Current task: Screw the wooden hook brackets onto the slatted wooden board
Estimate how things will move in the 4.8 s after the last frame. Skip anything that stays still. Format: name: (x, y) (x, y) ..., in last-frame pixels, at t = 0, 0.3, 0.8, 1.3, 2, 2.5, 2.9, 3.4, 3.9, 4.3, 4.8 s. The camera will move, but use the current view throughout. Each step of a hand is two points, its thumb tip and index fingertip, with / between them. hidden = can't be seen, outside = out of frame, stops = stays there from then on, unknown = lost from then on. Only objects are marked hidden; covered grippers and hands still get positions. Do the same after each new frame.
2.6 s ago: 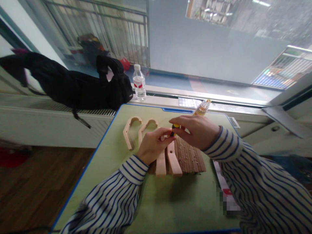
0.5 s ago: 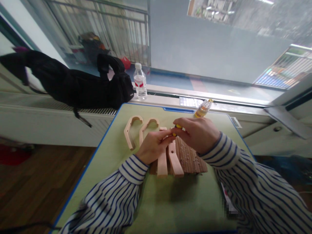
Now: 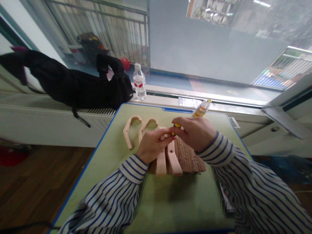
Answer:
right hand: (172, 128)/(173, 124) (174, 130)/(171, 123) (176, 128)/(174, 126) (177, 128)/(176, 125) (178, 130)/(172, 127) (176, 129)/(174, 125) (175, 129)/(174, 124) (175, 134)/(175, 129) (168, 128)/(170, 128) (173, 126)/(173, 125) (173, 127)/(174, 124)

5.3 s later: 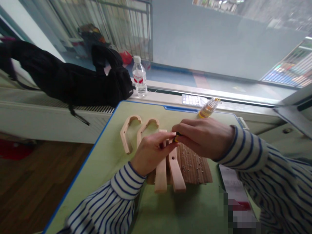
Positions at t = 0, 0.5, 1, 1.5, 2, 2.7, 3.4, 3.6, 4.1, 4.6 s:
yellow and black screwdriver: (177, 136) (181, 133) (181, 132) (180, 132) (181, 132) (180, 131) (182, 133) (179, 135) (180, 133) (182, 131)
right hand: (179, 139)/(176, 137) (175, 136)/(180, 133) (175, 138)/(177, 131) (179, 136)/(181, 134) (179, 135)/(183, 134) (179, 135)/(181, 135) (178, 136)/(180, 132) (180, 140)/(175, 133) (179, 139)/(179, 136) (176, 135)/(179, 132)

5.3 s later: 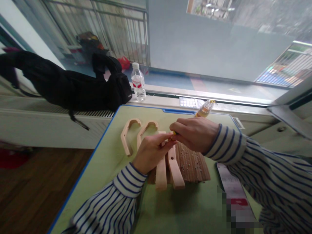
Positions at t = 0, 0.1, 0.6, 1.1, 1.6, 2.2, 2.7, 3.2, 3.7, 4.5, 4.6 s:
right hand: (175, 137)/(175, 134) (175, 137)/(175, 134) (174, 137)/(178, 134) (178, 138)/(175, 135) (176, 136)/(179, 135) (179, 138)/(175, 132) (180, 137)/(178, 136) (178, 137)/(181, 136) (178, 139)/(176, 132) stops

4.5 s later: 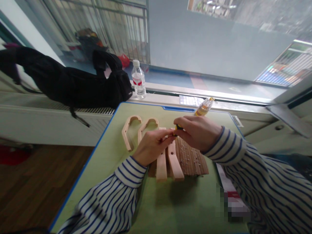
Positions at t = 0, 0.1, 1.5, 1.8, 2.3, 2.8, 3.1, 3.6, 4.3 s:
yellow and black screwdriver: (178, 128) (178, 129) (173, 134) (177, 132) (173, 134) (175, 132) (175, 135) (179, 129) (175, 135)
left hand: (174, 138)/(178, 132) (174, 138)/(178, 132) (172, 140)/(173, 138) (174, 139)/(173, 139) (171, 139)/(172, 141) (173, 139)/(176, 138) (173, 140)/(174, 143) stops
right hand: (175, 131)/(176, 129) (175, 131)/(176, 128) (171, 126)/(173, 126) (171, 133)/(172, 128) (169, 134)/(170, 133) (172, 131)/(172, 128) (174, 131)/(174, 126) (174, 133)/(172, 125) (172, 131)/(173, 128)

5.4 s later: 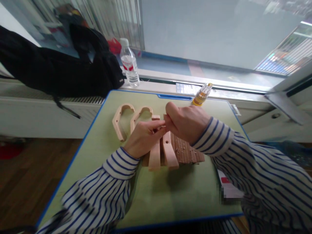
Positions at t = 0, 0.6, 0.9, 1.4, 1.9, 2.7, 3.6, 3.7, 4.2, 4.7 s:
yellow and black screwdriver: (169, 122) (193, 126) (205, 154) (202, 185) (185, 179) (183, 174) (185, 178) stops
small dark screw: hidden hidden hidden (127, 155) (127, 155) (127, 155) (127, 155) (127, 155) (127, 154) (121, 158)
left hand: (168, 128)/(168, 132) (141, 135)/(143, 126) (127, 163)/(128, 151) (130, 184)/(131, 178) (132, 191)/(134, 184) (119, 196)/(122, 188) (107, 174)/(113, 165) (110, 169)/(116, 160) (118, 161)/(125, 155) (112, 160)/(116, 158)
right hand: (166, 117)/(170, 115) (208, 134)/(198, 123) (225, 175)/(215, 159) (218, 207)/(215, 195) (199, 194)/(192, 185) (194, 194)/(190, 179) (130, 197)/(126, 180) (127, 192)/(125, 175) (126, 186)/(125, 168) (125, 184)/(124, 171)

